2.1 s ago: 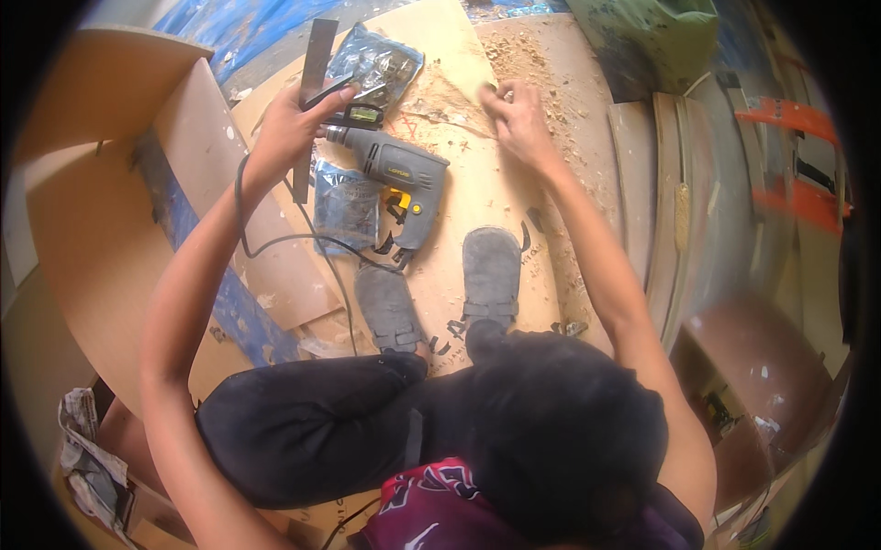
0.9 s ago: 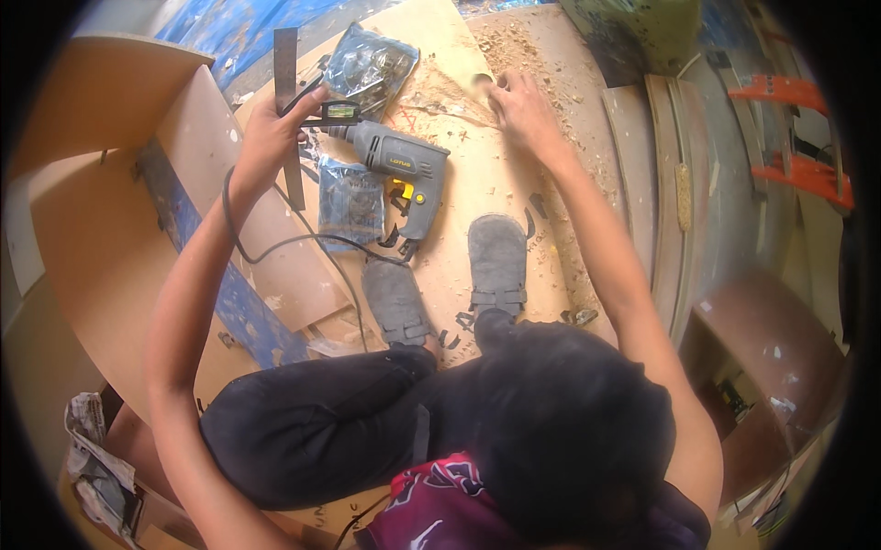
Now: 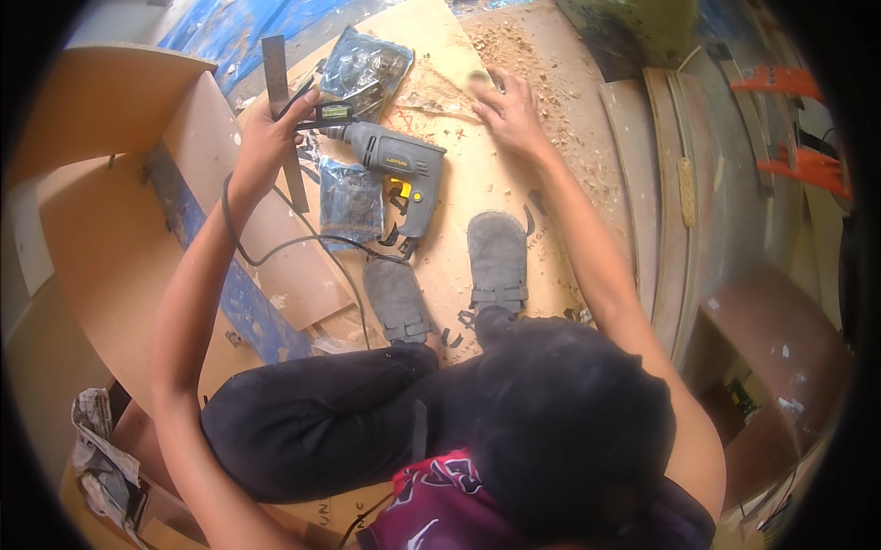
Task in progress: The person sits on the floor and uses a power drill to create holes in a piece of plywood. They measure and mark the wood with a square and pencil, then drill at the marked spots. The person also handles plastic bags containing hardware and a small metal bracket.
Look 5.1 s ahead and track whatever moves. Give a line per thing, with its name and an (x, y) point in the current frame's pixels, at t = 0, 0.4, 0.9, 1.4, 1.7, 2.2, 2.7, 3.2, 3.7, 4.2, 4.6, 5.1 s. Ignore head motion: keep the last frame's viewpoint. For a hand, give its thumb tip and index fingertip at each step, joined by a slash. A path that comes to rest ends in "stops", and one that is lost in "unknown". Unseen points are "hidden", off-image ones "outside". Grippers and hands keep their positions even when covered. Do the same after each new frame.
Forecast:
metal combination square: (284, 117) (290, 120) (288, 126) (288, 129) (290, 128) (273, 138) (303, 117) (319, 103) (313, 107) (309, 106) (311, 109) (315, 113)
clear plastic bag of hinges: (366, 71) (366, 71) (366, 71) (366, 71) (366, 71) (366, 71) (365, 71) (393, 82) (389, 80) (382, 76) stops
metal cabinet hinge: hidden hidden hidden hidden hidden hidden hidden hidden (413, 52) (461, 29) (492, 65) (483, 81)
left hand: (311, 94)/(317, 103) (319, 95)/(326, 108) (314, 101)/(323, 112) (315, 102)/(323, 114) (317, 103)/(325, 115) (287, 102)/(302, 120) (330, 81)/(334, 99) (349, 68)/(352, 86) (342, 76)/(341, 91) (335, 76)/(336, 95) (329, 81)/(331, 89) (342, 79)/(309, 53)
right hand: (475, 101)/(471, 88) (489, 83)/(485, 78) (501, 95)/(481, 81) (480, 96)/(478, 85) (475, 88)/(476, 91) (437, 30)/(421, 19) (390, 46)/(378, 37) (417, 65)/(392, 61) (423, 71)/(410, 46) (488, 6)/outside (494, 74)/(486, 62) (508, 86)/(475, 78)

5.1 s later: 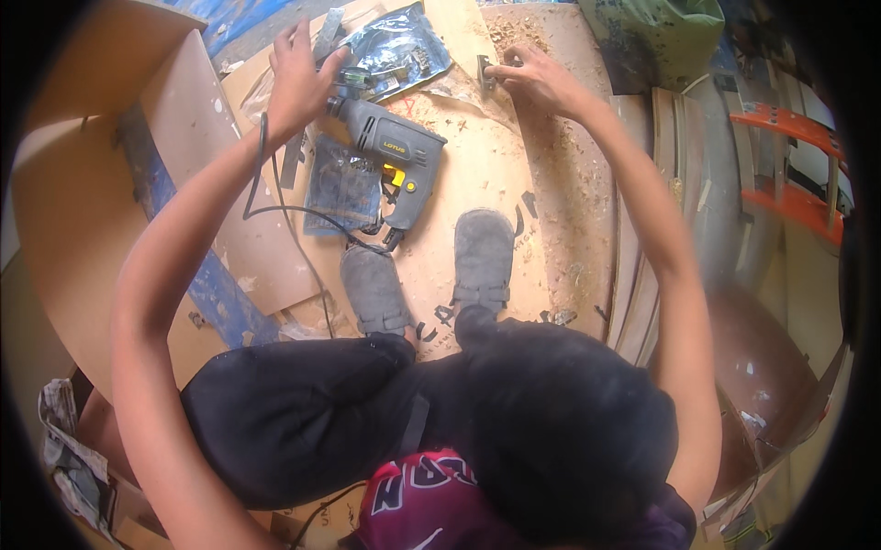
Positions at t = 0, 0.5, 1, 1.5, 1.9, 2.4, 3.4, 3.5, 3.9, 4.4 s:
metal cabinet hinge: (493, 73) (487, 76) (500, 54) (599, 114) (587, 117) (585, 104) (530, 77) (507, 73) (499, 73) (499, 72)
left hand: (346, 49)/(315, 16) (479, 88)/(468, 69) (467, 112)/(473, 85) (449, 115)/(462, 92) (444, 118)/(458, 93) (446, 119)/(459, 91) (457, 112)/(462, 85) (468, 101)/(469, 72) (494, 90)/(483, 51) (489, 91)/(480, 58)
right hand: (517, 83)/(486, 69) (521, 79)/(490, 79) (527, 69)/(501, 60) (600, 123)/(595, 111) (591, 129)/(589, 120) (590, 118)/(588, 108) (548, 100)/(544, 79) (532, 91)/(520, 69) (520, 89)/(502, 71) (524, 77)/(520, 62)

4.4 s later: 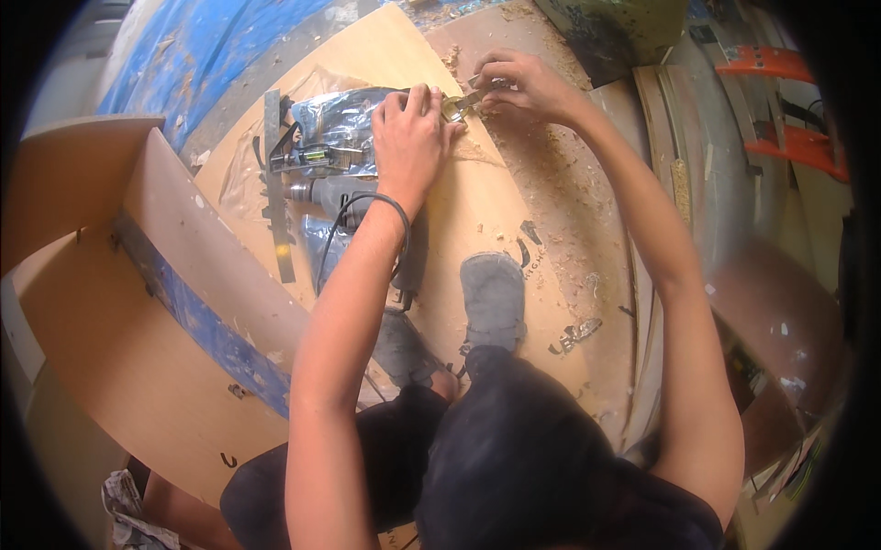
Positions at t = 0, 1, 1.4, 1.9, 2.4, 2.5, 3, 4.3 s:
metal combination square: (277, 175) (277, 175) (277, 175) (277, 175) (240, 231) (255, 228) (184, 179) (249, 96)
gray corded power drill: (350, 197) (350, 197) (350, 197) (350, 197) (350, 197) (350, 197) (381, 210) (359, 249)
left hand: (458, 126)/(439, 91) (450, 128)/(435, 92) (452, 167)/(459, 123) (277, 305)/(267, 306) (231, 177)/(235, 171) (235, 187)/(245, 177) (178, 167)/(200, 172) (227, 103)/(247, 63)
right hand: (491, 98)/(483, 83) (467, 123)/(444, 97) (472, 118)/(449, 95) (489, 116)/(484, 79) (596, 339)/(597, 334) (586, 359)/(587, 354) (405, 239)/(439, 180) (419, 285)/(420, 251)

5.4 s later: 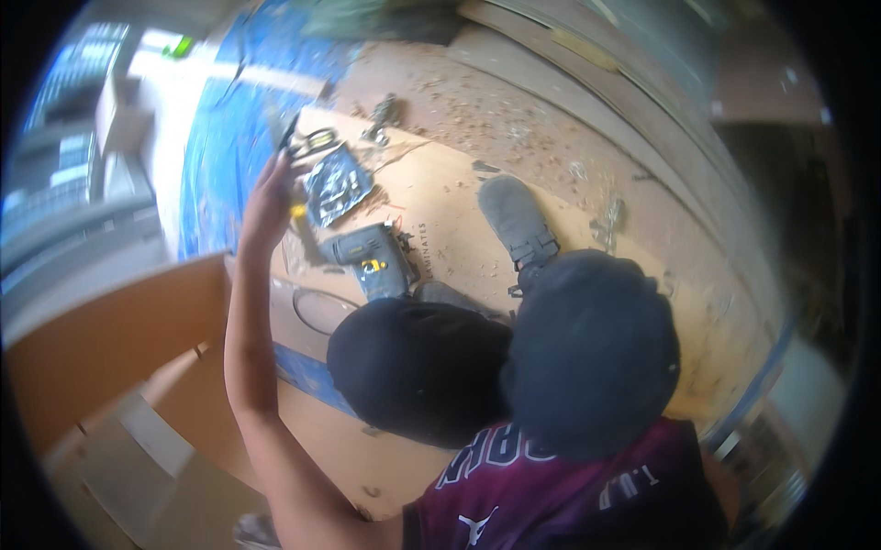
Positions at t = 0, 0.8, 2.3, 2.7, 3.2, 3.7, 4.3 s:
metal combination square: (293, 172) (313, 204) (330, 139) (341, 124) (330, 90) (351, 121) (361, 131)
yellow pencil: hidden (393, 167) (401, 193) (388, 110) (366, 44) (357, 78) (363, 95)
left hand: (284, 160)/(295, 152) (313, 196)/(323, 189) (339, 134)/(329, 140) (348, 128)/(338, 128) (324, 111)/(316, 107) (353, 127)/(350, 119) (360, 142)/(354, 137)
right hand: (631, 320)/(634, 312) (410, 161)/(405, 156) (409, 180)/(400, 181) (383, 120)/(370, 112) (342, 63)/(338, 54) (357, 105)/(346, 88) (365, 109)/(354, 97)

